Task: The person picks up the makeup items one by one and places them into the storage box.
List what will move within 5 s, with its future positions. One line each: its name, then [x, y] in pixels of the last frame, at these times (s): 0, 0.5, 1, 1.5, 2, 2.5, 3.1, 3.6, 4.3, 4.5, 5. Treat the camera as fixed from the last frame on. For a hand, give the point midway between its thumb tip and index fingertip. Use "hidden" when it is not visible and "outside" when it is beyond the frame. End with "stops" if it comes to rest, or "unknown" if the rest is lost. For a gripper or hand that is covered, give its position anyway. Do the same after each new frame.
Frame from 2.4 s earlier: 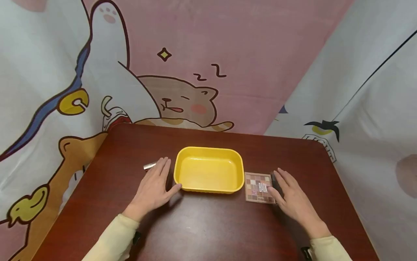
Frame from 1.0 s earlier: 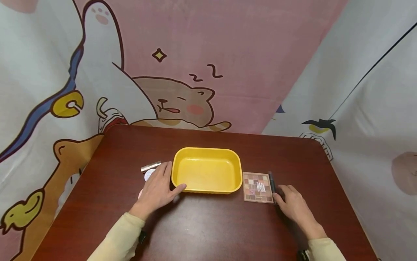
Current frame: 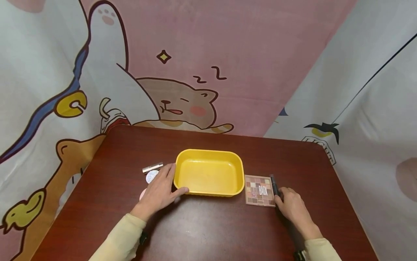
black makeup pen: [275, 188] [275, 188] [277, 189] [276, 186] [272, 183] [269, 180] [263, 178] [257, 175] [248, 173] [245, 173] [239, 175]
right hand: [283, 195] [284, 197] [286, 196] [284, 194] [281, 192] [277, 190] [272, 187] [265, 184] [256, 183] [254, 183] [246, 182]

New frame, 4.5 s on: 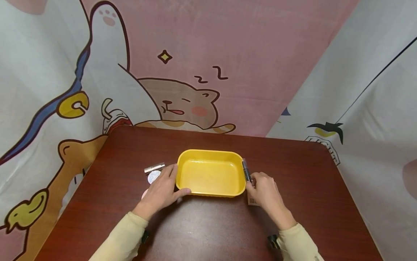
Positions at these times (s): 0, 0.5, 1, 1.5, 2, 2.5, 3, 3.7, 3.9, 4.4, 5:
black makeup pen: [247, 173] [241, 175] [237, 175] [234, 174] [232, 174] [232, 176] stops
right hand: [256, 183] [248, 182] [245, 182] [242, 182] [238, 183] [237, 181] [236, 181] [234, 178] stops

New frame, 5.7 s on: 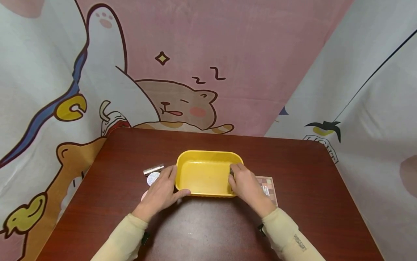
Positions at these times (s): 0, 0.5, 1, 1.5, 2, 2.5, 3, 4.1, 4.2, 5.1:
right hand: [236, 171] [242, 170] [250, 171] [253, 172] [256, 174] [259, 178] [262, 182] [264, 186] [264, 187] [264, 190]

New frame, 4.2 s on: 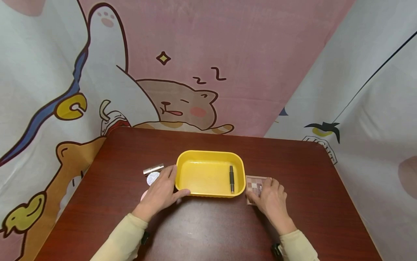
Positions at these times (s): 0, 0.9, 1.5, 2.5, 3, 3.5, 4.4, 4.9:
square eyeshadow palette: [261, 191] [261, 191] [261, 191] [261, 189] [264, 186] [264, 184] [261, 179] [256, 178]

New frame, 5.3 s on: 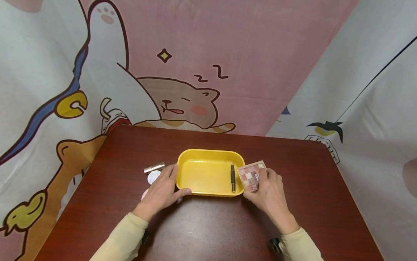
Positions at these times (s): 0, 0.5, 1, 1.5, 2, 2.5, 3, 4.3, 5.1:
square eyeshadow palette: [254, 177] [249, 177] [244, 175] [239, 175] [235, 175] [232, 172] [229, 170] [222, 170] [220, 170]
right hand: [259, 180] [254, 180] [249, 180] [244, 178] [241, 177] [237, 175] [233, 173] [228, 174] [225, 171]

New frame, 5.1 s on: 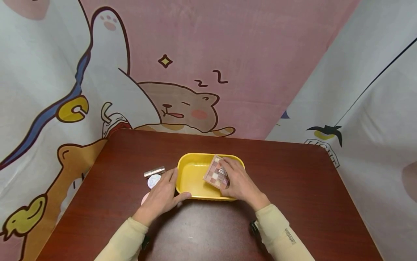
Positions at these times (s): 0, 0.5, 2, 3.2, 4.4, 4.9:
right hand: [225, 175] [222, 176] [220, 181] [223, 181] [240, 174] [245, 179]

